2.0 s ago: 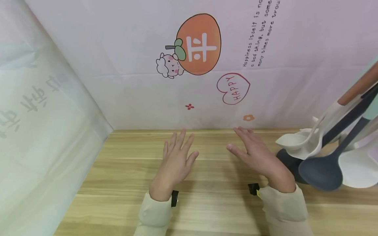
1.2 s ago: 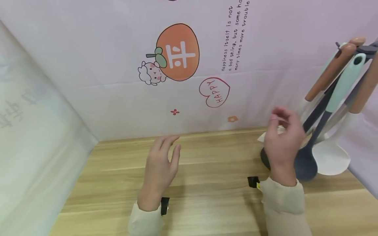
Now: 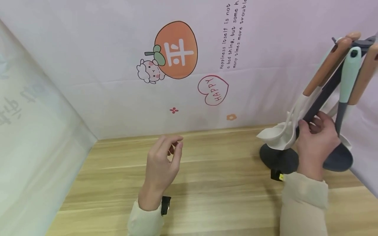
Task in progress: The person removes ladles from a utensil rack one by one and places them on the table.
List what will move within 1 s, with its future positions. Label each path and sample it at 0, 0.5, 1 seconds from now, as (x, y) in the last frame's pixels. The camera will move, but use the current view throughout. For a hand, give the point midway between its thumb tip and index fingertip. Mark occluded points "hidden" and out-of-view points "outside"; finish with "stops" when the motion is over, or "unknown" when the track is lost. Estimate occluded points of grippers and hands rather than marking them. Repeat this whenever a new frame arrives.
dark utensil rack: (316, 108) (316, 108) (298, 107)
white ladle with wooden handle: (301, 102) (302, 103) (287, 102)
right hand: (313, 115) (313, 116) (295, 114)

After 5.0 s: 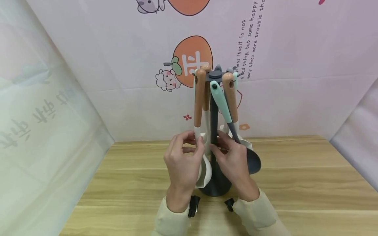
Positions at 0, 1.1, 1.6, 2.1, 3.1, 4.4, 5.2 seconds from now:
white ladle with wooden handle: (198, 132) (194, 139) (198, 146) (199, 151) (177, 160) (159, 159) (158, 168)
left hand: (201, 136) (198, 138) (202, 143) (205, 146) (182, 153) (161, 142) (156, 140)

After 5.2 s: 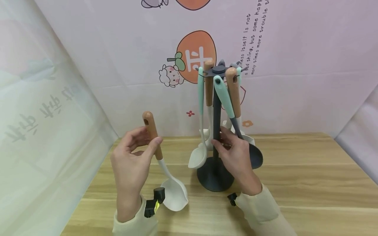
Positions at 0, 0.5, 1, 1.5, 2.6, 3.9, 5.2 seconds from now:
dark utensil rack: (216, 127) (216, 127) (216, 127) (216, 127) (216, 127) (225, 124) (225, 125)
white ladle with wooden handle: (161, 163) (170, 163) (176, 164) (184, 164) (185, 166) (180, 168) (187, 204)
white ladle with mint handle: (201, 120) (201, 120) (201, 120) (201, 120) (201, 120) (217, 126) (220, 130)
left hand: (159, 135) (167, 128) (178, 133) (189, 142) (192, 151) (191, 153) (192, 154)

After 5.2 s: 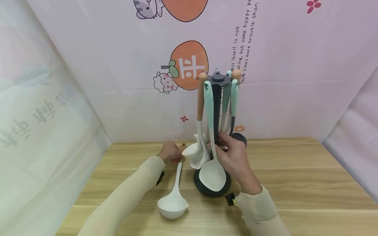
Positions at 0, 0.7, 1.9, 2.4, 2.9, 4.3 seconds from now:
white ladle with mint handle: (211, 134) (211, 133) (212, 132) (210, 131) (207, 133) (164, 147)
left hand: (186, 157) (194, 106) (214, 107) (211, 106) (209, 107) (166, 125)

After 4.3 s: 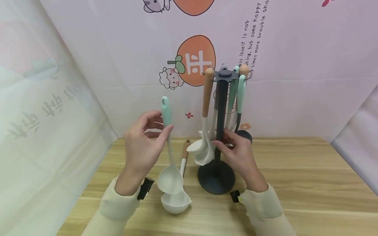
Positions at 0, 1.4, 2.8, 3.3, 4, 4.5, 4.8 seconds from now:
white ladle with mint handle: (169, 143) (158, 159) (167, 165) (168, 166) (169, 167) (169, 167) (150, 195)
left hand: (171, 121) (166, 134) (177, 149) (178, 153) stops

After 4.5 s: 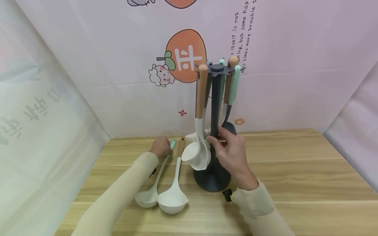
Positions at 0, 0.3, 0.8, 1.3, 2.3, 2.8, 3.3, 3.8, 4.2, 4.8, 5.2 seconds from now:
white ladle with mint handle: (162, 168) (142, 201) stops
white spouted ladle with wooden handle: (199, 122) (200, 123) (201, 123) (201, 123) (202, 121) (203, 124) (200, 126) (201, 122) (199, 122) (197, 123) (199, 131)
left hand: (174, 153) (174, 154) (174, 152) (187, 115) (207, 110) (207, 112) (203, 113) (204, 110) (202, 110) (200, 110) (205, 118)

